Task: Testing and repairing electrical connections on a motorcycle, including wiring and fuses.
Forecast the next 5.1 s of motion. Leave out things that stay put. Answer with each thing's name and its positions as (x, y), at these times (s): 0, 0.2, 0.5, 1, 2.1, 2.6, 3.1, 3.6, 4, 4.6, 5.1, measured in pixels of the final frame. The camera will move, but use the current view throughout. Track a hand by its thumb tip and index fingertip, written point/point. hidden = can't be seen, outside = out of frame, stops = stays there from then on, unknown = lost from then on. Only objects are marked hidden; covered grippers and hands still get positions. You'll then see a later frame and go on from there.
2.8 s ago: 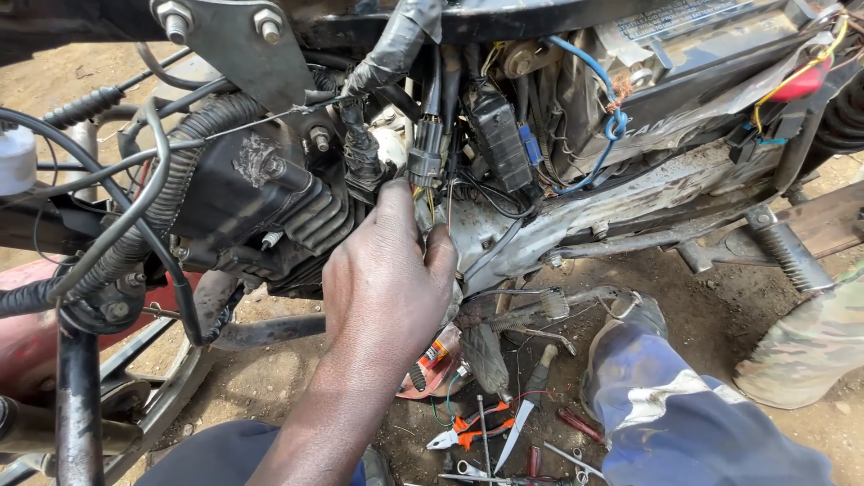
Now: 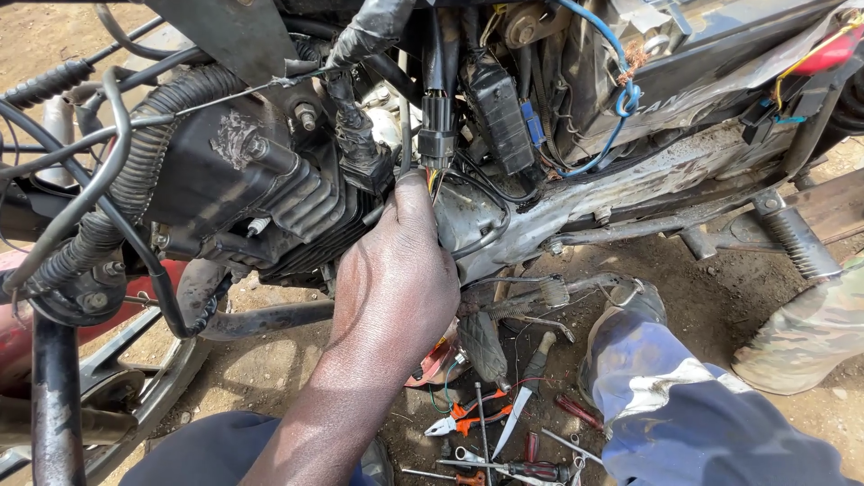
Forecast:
black wiring connector with yellow wires: (436, 139) (435, 139) (436, 139) (435, 130) (393, 136) (448, 131) (484, 143) (497, 142) (526, 130) (517, 130) (467, 137)
left hand: (427, 251)/(415, 189) (426, 251)/(414, 188) (426, 254)/(417, 191) (431, 252)/(418, 191) (417, 232)/(419, 185) (438, 315)/(459, 195) (441, 330)/(449, 191) (431, 325)/(439, 190) (442, 316)/(451, 186) (424, 293)/(433, 198) (139, 347)/(149, 330)

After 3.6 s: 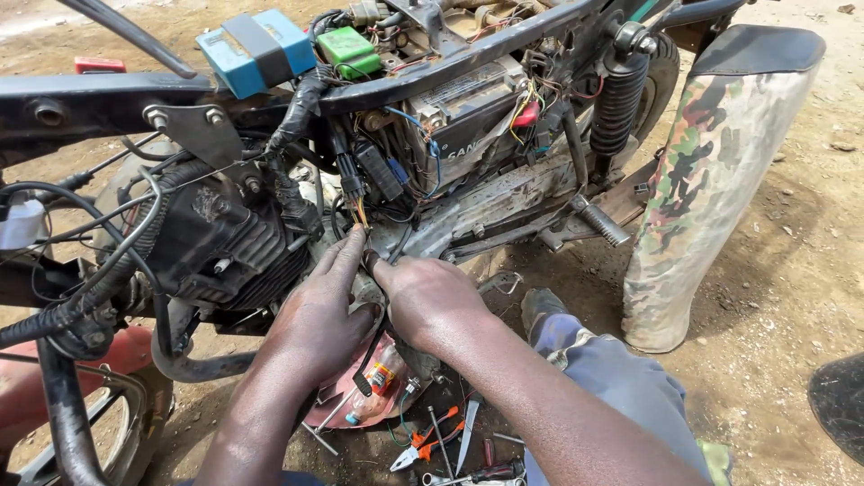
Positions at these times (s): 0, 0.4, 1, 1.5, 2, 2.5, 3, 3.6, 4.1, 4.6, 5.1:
yellow blade fuse: hidden hidden (579, 97) (584, 100) (576, 119) (587, 103) (598, 87) (584, 58) hidden hidden hidden
blue blade fuse: hidden hidden (565, 133) (563, 134) (558, 142) (554, 143) (550, 162) (550, 162) hidden hidden hidden
grey fuse holder: hidden hidden (583, 83) (586, 88) (578, 104) (565, 96) (588, 77) (576, 59) (569, 99) stops
grey fuse holder: hidden hidden (555, 119) (554, 118) (549, 126) (541, 129) (538, 151) (538, 151) (538, 151) hidden hidden
left hand: (366, 315)/(353, 229) (372, 308)/(361, 225) (359, 299)/(352, 236) (144, 398)/(150, 386) (122, 412)/(131, 409) (270, 416)/(285, 389) (554, 90)/(599, 58) (562, 106)/(589, 60) (545, 103)/(569, 91) (546, 111)/(558, 95) (541, 125)/(565, 98)
right hand: (405, 295)/(380, 273) (556, 158)/(551, 156) (615, 104)/(590, 91) (609, 116)/(593, 103) (605, 136)/(587, 119) (577, 115)/(571, 98) (593, 97)/(590, 69) (589, 73)/(598, 64) (576, 110)/(571, 119) (571, 103)/(570, 110) (577, 112)/(579, 118)

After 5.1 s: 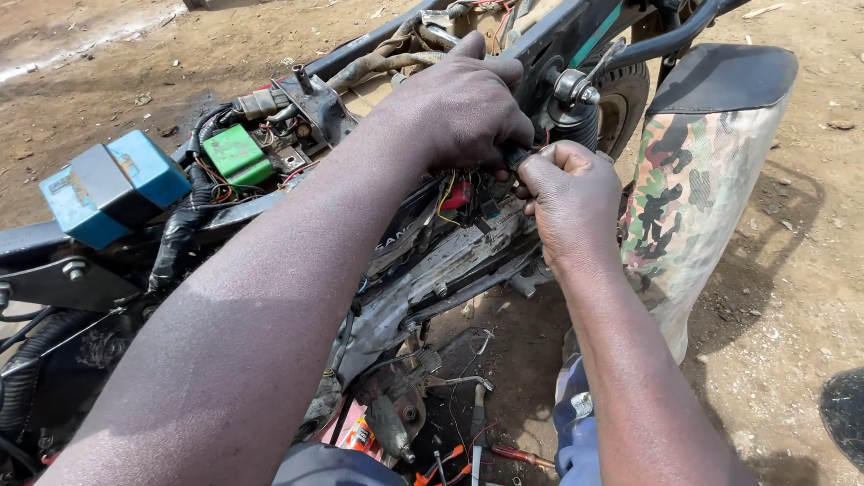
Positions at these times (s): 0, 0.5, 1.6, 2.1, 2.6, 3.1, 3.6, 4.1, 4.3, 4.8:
yellow blade fuse: hidden hidden (564, 136) (573, 136) (533, 104) (517, 27) (515, 28) (606, 85) (562, 153) (527, 144)
grey fuse holder: (516, 158) (516, 161) (519, 136) (521, 135) hidden hidden hidden (522, 125) (520, 116) (513, 133)
left hand: (493, 181)/(517, 151) (493, 183)/(512, 153) (499, 167)/(504, 137) (503, 167)/(507, 135) (500, 155)/(496, 139) (502, 159)/(515, 131) (497, 156)/(516, 131) (510, 162)/(511, 132) (507, 156)/(530, 129) (494, 169)/(523, 128)
right hand: (529, 169)/(531, 179) (536, 172)/(533, 178) (579, 144)/(571, 136) (590, 147)/(597, 137) (557, 124)/(558, 113) (559, 52)/(558, 40) (558, 53)/(557, 36) (634, 97)/(645, 83) (584, 147)/(585, 142) (548, 142)/(547, 141)

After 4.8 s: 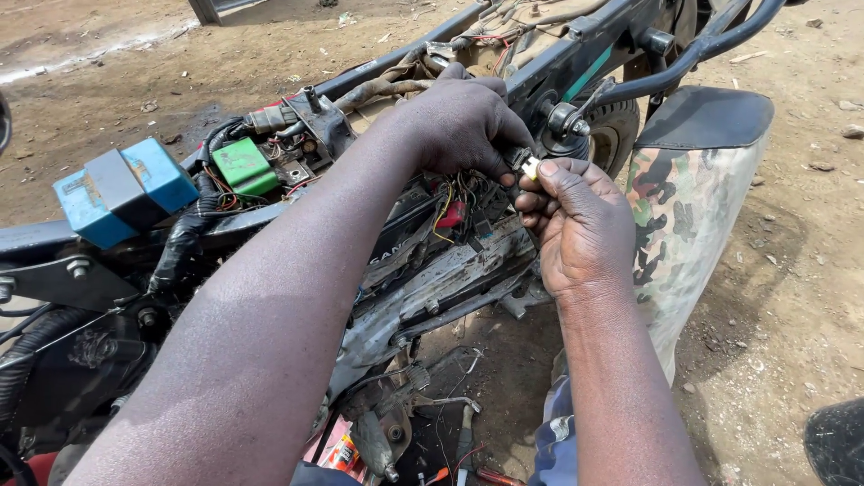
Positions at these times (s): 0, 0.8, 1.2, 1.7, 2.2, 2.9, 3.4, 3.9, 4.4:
yellow blade fuse: (532, 169) (524, 169) (526, 169) (527, 170) (528, 170) (529, 149) (530, 135) (536, 160) hidden
grey fuse holder: (518, 158) (516, 160) (518, 161) (519, 160) (520, 160) (522, 161) (525, 135) (527, 152) hidden
grey fuse holder: hidden hidden hidden hidden hidden hidden hidden (496, 211) (511, 192)
left hand: (500, 191)/(529, 154) (497, 191)/(524, 156) (496, 192)/(525, 156) (501, 189)/(515, 159) (501, 190)/(516, 161) (500, 186)/(516, 160) (514, 171)/(525, 140) (497, 176)/(521, 130) (492, 223)/(517, 178)
right hand: (552, 168)/(551, 167) (539, 168)/(545, 168) (538, 168)/(545, 166) (539, 170)/(539, 170) (541, 167)/(543, 169) (539, 165)/(542, 166) (562, 185)/(555, 179) (504, 226)/(513, 210) (534, 193)/(542, 179)

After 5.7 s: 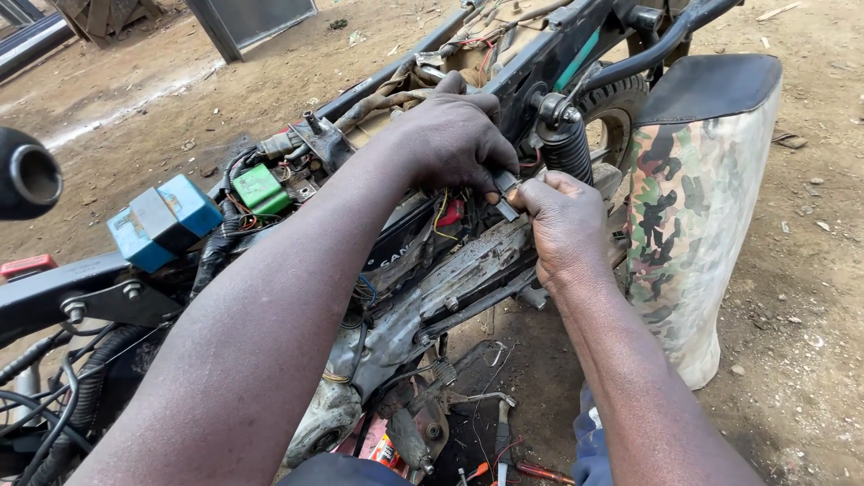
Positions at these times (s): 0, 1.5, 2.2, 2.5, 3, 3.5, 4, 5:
blue blade fuse: hidden (570, 55) (528, 67) (595, 116) (539, 177) (520, 181) (516, 177) (509, 176)
grey fuse holder: (506, 184) (508, 158) (510, 157) (507, 159) (505, 163) (504, 171) stops
left hand: (489, 200)/(509, 174) (499, 188)/(500, 159) (501, 187)/(500, 159) (496, 188)/(507, 156) (490, 193)/(511, 158) (488, 200)/(509, 159) (489, 199)/(510, 162) (487, 199)/(503, 168)
right hand: (522, 198)/(519, 198) (607, 85)/(589, 73) (569, 96)/(557, 82) (630, 117)/(631, 113) (549, 183)/(561, 167) (528, 186)/(536, 171) (525, 182)/(534, 169) (515, 183)/(522, 163)

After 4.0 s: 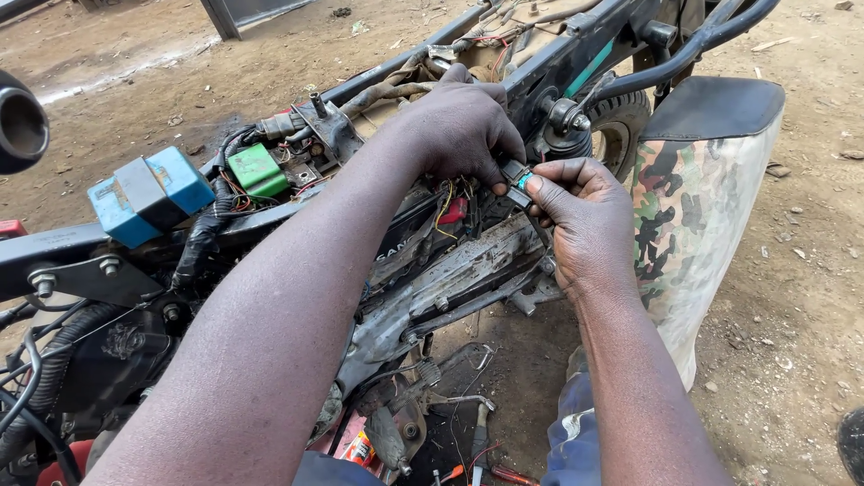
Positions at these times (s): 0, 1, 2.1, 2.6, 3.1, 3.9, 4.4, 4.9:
blue blade fuse: (525, 180) (518, 177) (541, 205) (541, 205) hidden hidden hidden hidden
blue blade fuse: hidden hidden hidden (479, 228) (533, 173) hidden hidden (609, 164)
grey fuse holder: (513, 171) (510, 170) (528, 193) (528, 193) hidden hidden hidden hidden
grey fuse holder: hidden hidden hidden (477, 213) (514, 169) (505, 184) (508, 190) (511, 173)
left hand: (494, 200)/(518, 163) (492, 199)/(510, 169) (504, 188)/(515, 158) (514, 188)/(497, 168) (482, 196)/(517, 163) (489, 221)/(504, 181) (488, 221)/(512, 183) (498, 207)/(500, 173)
right hand: (533, 185)/(543, 173) (523, 185)/(531, 165) (473, 233)/(478, 232) (486, 242)/(483, 220) (560, 156)/(552, 151) (524, 188)/(522, 195) (528, 197)/(523, 204) (625, 171)/(623, 168)

